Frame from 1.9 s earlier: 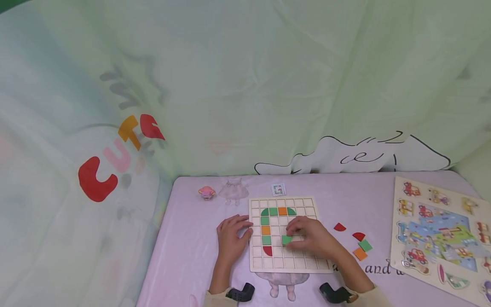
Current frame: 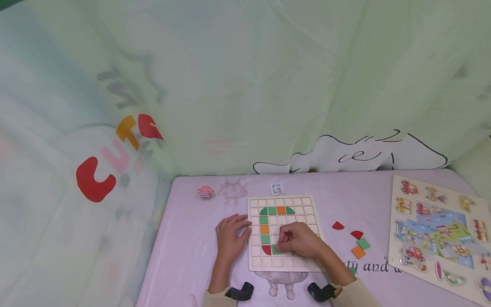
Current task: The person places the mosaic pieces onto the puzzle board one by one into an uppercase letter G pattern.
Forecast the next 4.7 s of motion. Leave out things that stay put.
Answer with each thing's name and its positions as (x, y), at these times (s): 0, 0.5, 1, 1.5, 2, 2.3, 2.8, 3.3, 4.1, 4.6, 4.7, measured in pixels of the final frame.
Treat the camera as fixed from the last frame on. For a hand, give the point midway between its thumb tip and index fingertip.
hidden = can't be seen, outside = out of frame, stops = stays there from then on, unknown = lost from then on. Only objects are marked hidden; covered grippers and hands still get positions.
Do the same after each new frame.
orange square mosaic piece: (358, 252) (358, 252) (358, 252) (358, 252) (358, 252) (358, 252) (358, 252) (358, 252) (353, 244) stops
right hand: (289, 247) (288, 247) (288, 247) (288, 247) (292, 244) (308, 237) (344, 233) (363, 244) (361, 243) (362, 241) (361, 239)

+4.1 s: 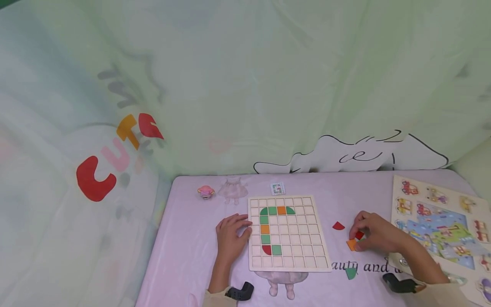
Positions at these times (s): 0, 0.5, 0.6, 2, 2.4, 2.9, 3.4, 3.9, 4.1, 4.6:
orange square mosaic piece: (353, 245) (353, 244) (352, 241) (289, 244) (285, 246) (285, 247) stops
right hand: (362, 244) (363, 242) (362, 240) (300, 241) (295, 242) (295, 242) stops

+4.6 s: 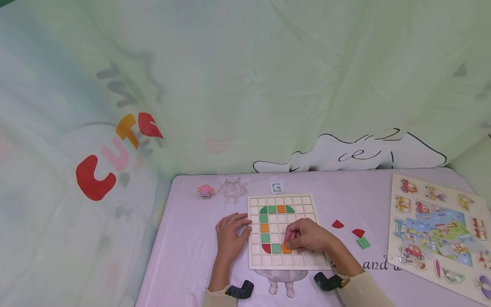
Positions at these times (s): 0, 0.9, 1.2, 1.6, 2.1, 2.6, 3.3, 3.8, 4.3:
right hand: (296, 244) (297, 245) (297, 246) (297, 246) (308, 238) (341, 247) (353, 261) stops

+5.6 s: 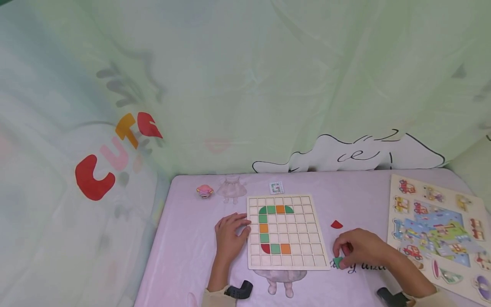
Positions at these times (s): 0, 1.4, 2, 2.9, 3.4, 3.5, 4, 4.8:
green quarter-circle mosaic piece: (338, 262) (319, 246) (299, 246) (296, 248) stops
right hand: (348, 261) (329, 245) (310, 242) (307, 243) (308, 245) (308, 245) (308, 244) (330, 237)

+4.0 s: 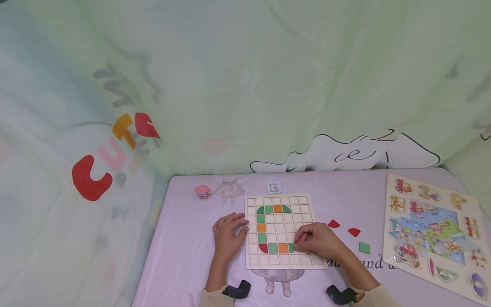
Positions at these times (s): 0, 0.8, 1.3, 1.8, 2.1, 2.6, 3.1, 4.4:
green square mosaic piece: (364, 247) (364, 247) (364, 247) (364, 247) (364, 248) (364, 248) (363, 245) (305, 232)
right hand: (305, 244) (327, 236) (361, 236) (372, 245) (372, 246) (373, 247) (372, 246) (317, 230)

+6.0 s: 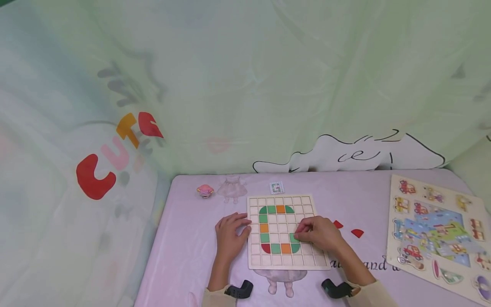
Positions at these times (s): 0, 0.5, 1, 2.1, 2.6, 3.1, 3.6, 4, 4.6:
right hand: (306, 234) (307, 236) (307, 235) (361, 225) (364, 231) (365, 232) (366, 232) (366, 233) (359, 230)

